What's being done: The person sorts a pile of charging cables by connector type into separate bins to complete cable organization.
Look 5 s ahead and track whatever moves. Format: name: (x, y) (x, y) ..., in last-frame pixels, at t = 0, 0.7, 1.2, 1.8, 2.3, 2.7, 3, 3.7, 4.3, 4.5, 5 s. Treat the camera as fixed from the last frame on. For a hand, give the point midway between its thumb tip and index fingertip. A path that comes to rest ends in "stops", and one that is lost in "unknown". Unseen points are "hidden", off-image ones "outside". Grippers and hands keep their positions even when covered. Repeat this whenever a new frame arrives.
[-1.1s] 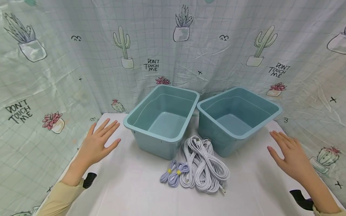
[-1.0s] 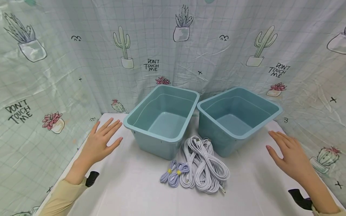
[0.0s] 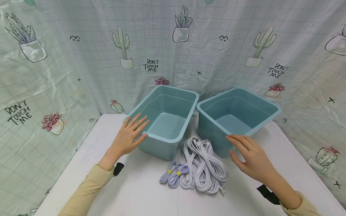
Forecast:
white coiled charging cable: (208, 158) (208, 158) (208, 158) (205, 155) (209, 154) (211, 151) (212, 149) (224, 130) (239, 113) (241, 109) (242, 103)
right hand: (228, 145) (204, 158) (204, 161) (205, 159) (206, 157) (211, 156) (213, 152) (226, 133) (240, 114) (240, 111) (244, 105)

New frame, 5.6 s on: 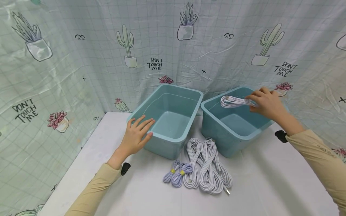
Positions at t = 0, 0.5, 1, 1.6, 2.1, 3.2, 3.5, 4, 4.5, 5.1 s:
white coiled charging cable: (248, 102) (245, 100) (242, 129) stops
right hand: (247, 103) (246, 101) (249, 100) (249, 109) (247, 118) (218, 144) (209, 156) (207, 167) stops

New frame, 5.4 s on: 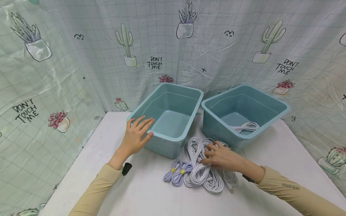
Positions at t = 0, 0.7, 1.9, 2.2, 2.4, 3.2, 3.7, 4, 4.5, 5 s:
white coiled charging cable: (209, 162) (209, 158) (218, 146) (225, 137) (228, 132) (246, 108) (250, 99) (252, 95) (250, 93) (231, 119)
right hand: (205, 166) (205, 163) (211, 149) (217, 141) (222, 135) (240, 111) (245, 101) (246, 98) stops

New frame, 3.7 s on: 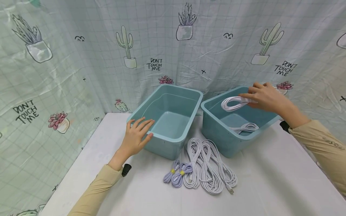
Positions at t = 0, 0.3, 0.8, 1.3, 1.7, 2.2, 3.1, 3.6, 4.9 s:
white coiled charging cable: (249, 100) (251, 96) (249, 94) (230, 120) stops
right hand: (244, 102) (246, 99) (244, 96) (245, 98) (246, 102) (245, 110) (231, 126) (217, 142) (193, 163)

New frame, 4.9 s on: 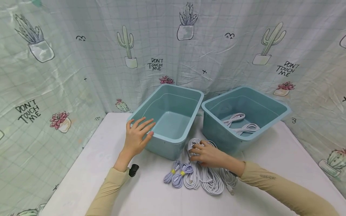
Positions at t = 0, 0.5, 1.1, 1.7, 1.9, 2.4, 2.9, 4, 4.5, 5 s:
white coiled charging cable: (194, 163) (194, 163) (195, 162) (201, 159) (204, 158) (210, 153) (211, 147) (230, 119) (245, 101) (255, 93)
right hand: (193, 163) (191, 164) (193, 165) (199, 163) (202, 162) (208, 158) (208, 152) (223, 123) (238, 105) (248, 95)

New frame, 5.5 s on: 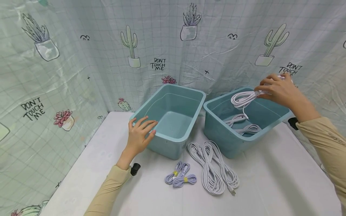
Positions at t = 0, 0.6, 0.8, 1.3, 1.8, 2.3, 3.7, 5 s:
white coiled charging cable: (259, 92) (237, 124) stops
right hand: (257, 95) (255, 97) (254, 100) (252, 109) (246, 118) (235, 126) (212, 162) (208, 168)

